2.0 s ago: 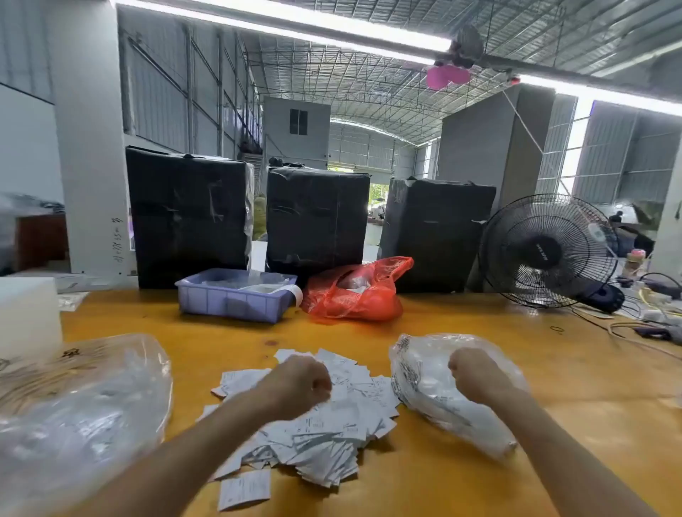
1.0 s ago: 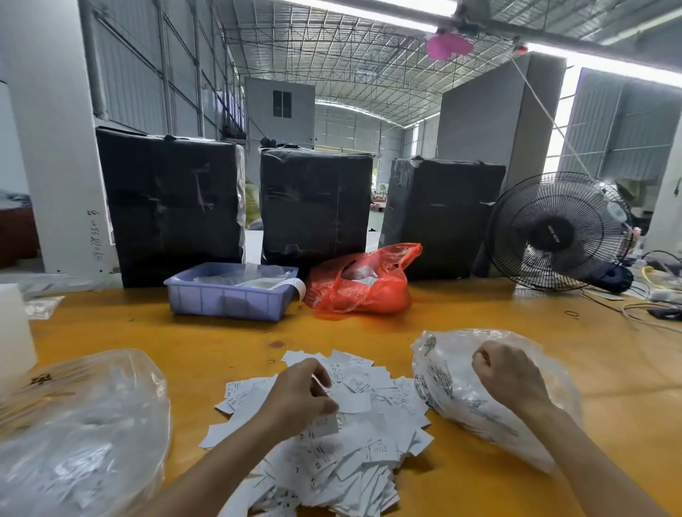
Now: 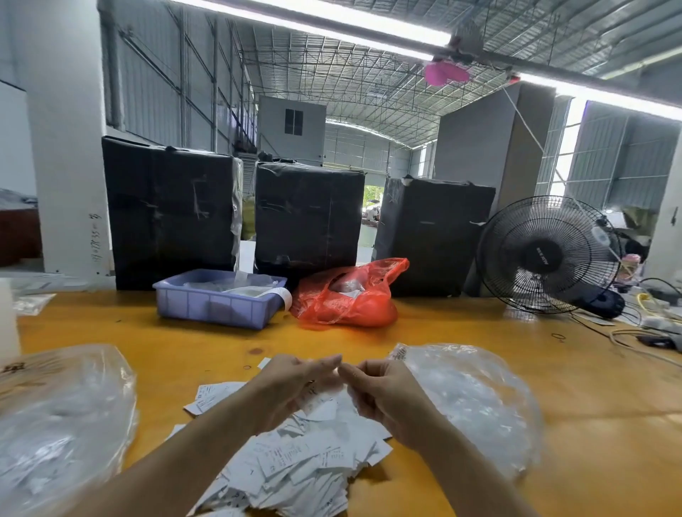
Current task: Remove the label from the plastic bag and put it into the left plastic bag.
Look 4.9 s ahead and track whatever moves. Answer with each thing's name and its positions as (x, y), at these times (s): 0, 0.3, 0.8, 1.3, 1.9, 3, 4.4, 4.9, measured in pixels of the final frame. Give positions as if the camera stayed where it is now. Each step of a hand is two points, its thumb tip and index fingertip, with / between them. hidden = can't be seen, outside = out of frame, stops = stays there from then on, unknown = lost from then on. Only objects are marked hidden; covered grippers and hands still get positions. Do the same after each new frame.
white printed label: (320, 399) (312, 382) (316, 385) (328, 378) (361, 354) (352, 356) (347, 359) (348, 365)
small clear plastic bag: (332, 384) (318, 367) (308, 374) (314, 382) (305, 407) (300, 415) (292, 424) (295, 422)
left hand: (343, 354)/(342, 383) (311, 349)/(306, 360) (311, 358)/(316, 352) (335, 408)/(323, 385) (337, 394)/(328, 397) (341, 398)/(336, 396) stops
right hand: (336, 364)/(344, 386) (331, 353)/(319, 369) (320, 355)/(309, 384) (310, 379)/(318, 392) (347, 354)/(352, 342) (346, 344)/(353, 348) (335, 357)/(336, 356) (334, 362)/(339, 361)

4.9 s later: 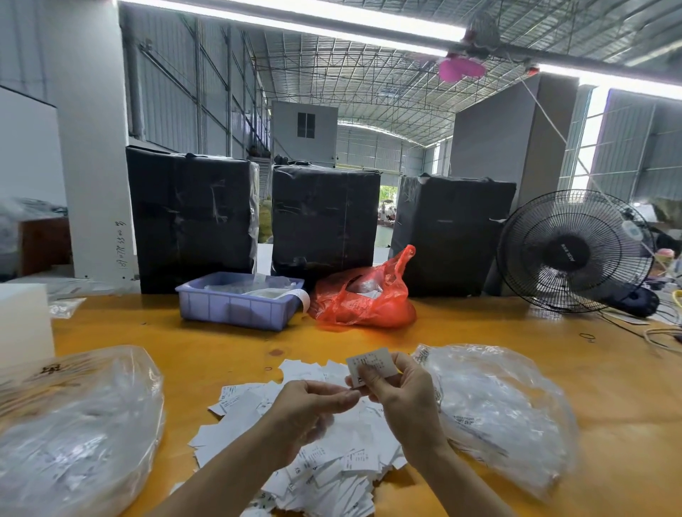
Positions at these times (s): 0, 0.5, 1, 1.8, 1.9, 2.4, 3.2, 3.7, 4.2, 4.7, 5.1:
white printed label: (372, 367) (374, 369) (368, 393) (354, 401) (335, 409) (337, 407) (332, 423) (335, 429) (344, 426) hidden hidden
small clear plastic bag: (320, 424) (328, 420) (343, 414) (347, 401) (335, 407) (337, 403) (332, 419) (335, 425) (343, 423) hidden hidden
left hand: (364, 404)/(358, 403) (364, 405)/(359, 404) (358, 410)/(353, 415) (359, 383)/(353, 386) (352, 379)/(348, 383) (340, 370)/(344, 380) (338, 391)/(339, 398) (346, 393)/(349, 402) (362, 396)/(359, 396) (100, 391)/(94, 397) (196, 419)/(141, 410)
right hand: (358, 364)/(362, 363) (361, 368)/(365, 366) (349, 406)/(348, 404) (332, 408)/(338, 361) (344, 398)/(357, 345) (348, 387)/(343, 385) (336, 401)/(337, 393) (344, 408)/(345, 409) (352, 401)/(355, 405) (343, 415)/(341, 405) (338, 428)/(342, 407)

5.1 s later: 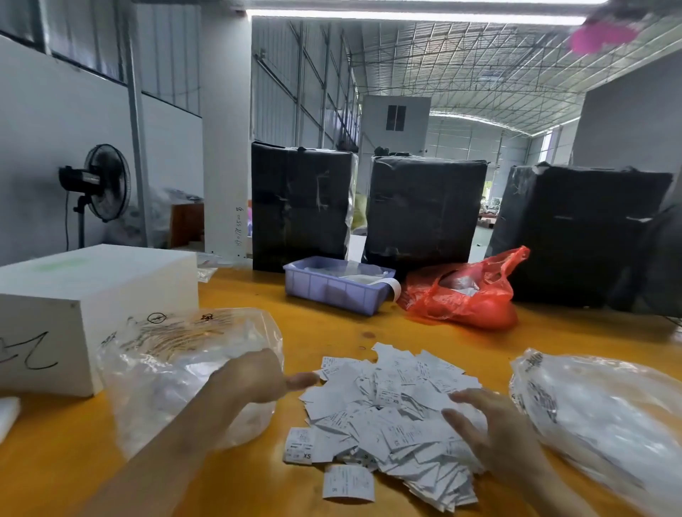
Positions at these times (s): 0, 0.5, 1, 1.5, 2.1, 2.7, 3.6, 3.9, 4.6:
small clear plastic bag: hidden hidden hidden hidden hidden hidden (427, 382) (423, 399) (395, 388)
left hand: (311, 377)/(266, 361) (307, 366)/(312, 348) (374, 375)/(359, 364) (451, 488)/(449, 420) (458, 462)/(437, 422) (436, 407)/(440, 401) (425, 372)/(427, 376) (443, 392)/(436, 388) (409, 377)/(404, 376)
right hand: (440, 413)/(443, 396) (430, 428)/(439, 396) (617, 467)/(624, 462) (576, 463)/(593, 464) (601, 442)/(601, 447) (596, 382)/(603, 399) (649, 437)/(650, 432) (501, 359)/(507, 353) (443, 386)/(439, 387)

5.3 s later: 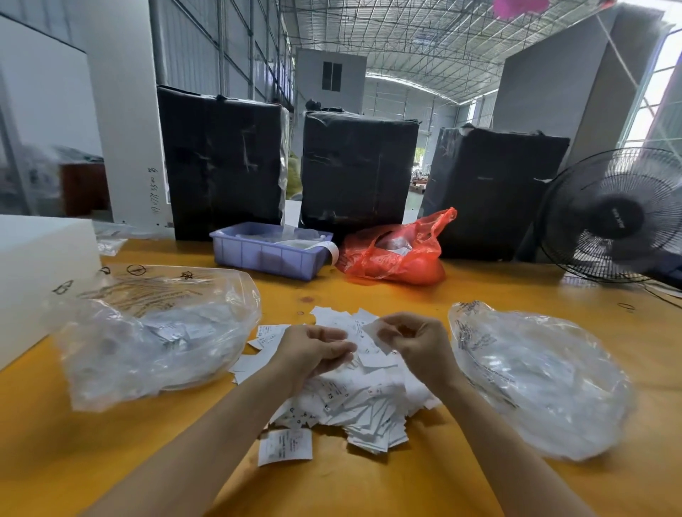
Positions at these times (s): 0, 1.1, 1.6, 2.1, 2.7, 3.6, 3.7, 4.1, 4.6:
white printed label: (379, 334) (368, 350) hidden hidden (370, 358) (382, 323) stops
small clear plastic bag: (343, 358) (348, 351) (363, 353) (356, 350) (358, 356) (348, 368) stops
left hand: (349, 350)/(347, 339) (351, 336)/(335, 318) (373, 363)/(363, 338) (372, 364)/(361, 356) (360, 346)/(360, 351) (370, 356)/(364, 356) (369, 356)/(364, 358) (369, 360)/(365, 360) (370, 363)/(366, 362)
right hand: (381, 328)/(373, 326) (358, 330)/(357, 353) (359, 340)/(361, 348) (356, 340)/(365, 350) (358, 332)/(360, 348) (382, 319)/(383, 316) (381, 320)/(383, 318) stops

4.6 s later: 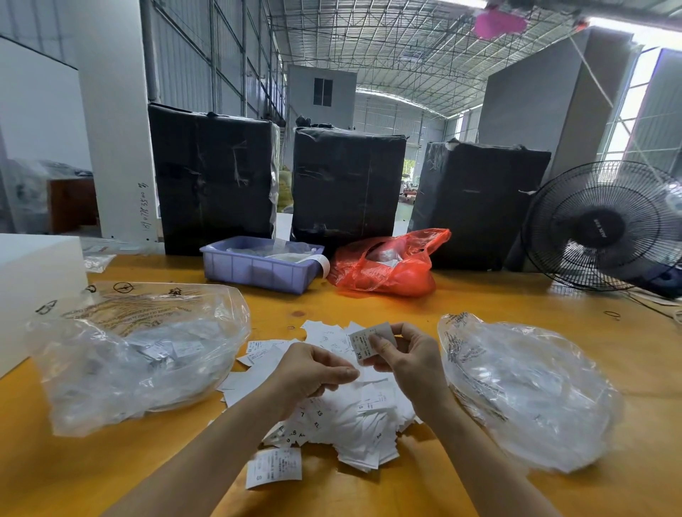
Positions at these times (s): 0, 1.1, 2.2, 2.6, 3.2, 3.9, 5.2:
white printed label: (372, 341) (376, 335) (360, 358) (351, 376) (341, 362) (344, 376) hidden
small clear plastic bag: (339, 385) (337, 378) (343, 367) (348, 376) (341, 360) (345, 372) hidden
left hand: (360, 377)/(356, 376) (356, 367)/(353, 367) (349, 347)/(347, 366) (359, 357)/(354, 376) (340, 331)/(348, 346) (350, 356)/(350, 359) (332, 362)/(331, 347)
right hand: (371, 337)/(373, 335) (373, 330)/(376, 328) (366, 352)/(360, 361) (357, 363)/(348, 356) (346, 358)/(346, 334) (356, 352)/(362, 348) (497, 382)/(500, 388)

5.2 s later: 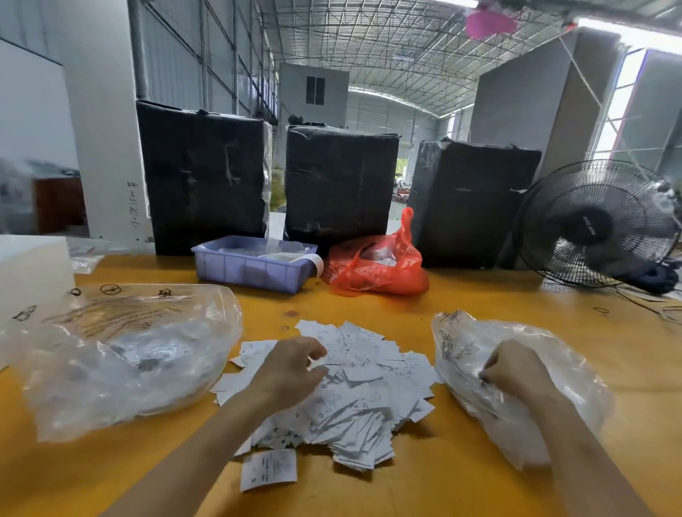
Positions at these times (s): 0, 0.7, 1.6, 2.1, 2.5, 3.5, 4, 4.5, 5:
small clear plastic bag: hidden hidden (332, 354) (334, 362) (330, 350) (316, 363) (317, 366) (321, 367) (326, 368)
white printed label: hidden hidden hidden hidden hidden (344, 390) (355, 366) (367, 367) (367, 362)
left hand: (327, 362)/(325, 347) (332, 367)/(331, 357) (343, 345)/(330, 356) (329, 368)/(335, 358) (337, 320)/(335, 341) (326, 352)/(319, 346) (330, 356)/(327, 347) (334, 355)/(329, 350) (338, 364)/(327, 349)
right hand: (490, 379)/(493, 385) (479, 342)/(503, 369) (316, 367)/(329, 337) (331, 353)/(337, 350) (339, 367)/(338, 353) (331, 387)/(336, 379) (355, 361)/(362, 362) (360, 359)/(361, 368) (364, 358)/(366, 351)

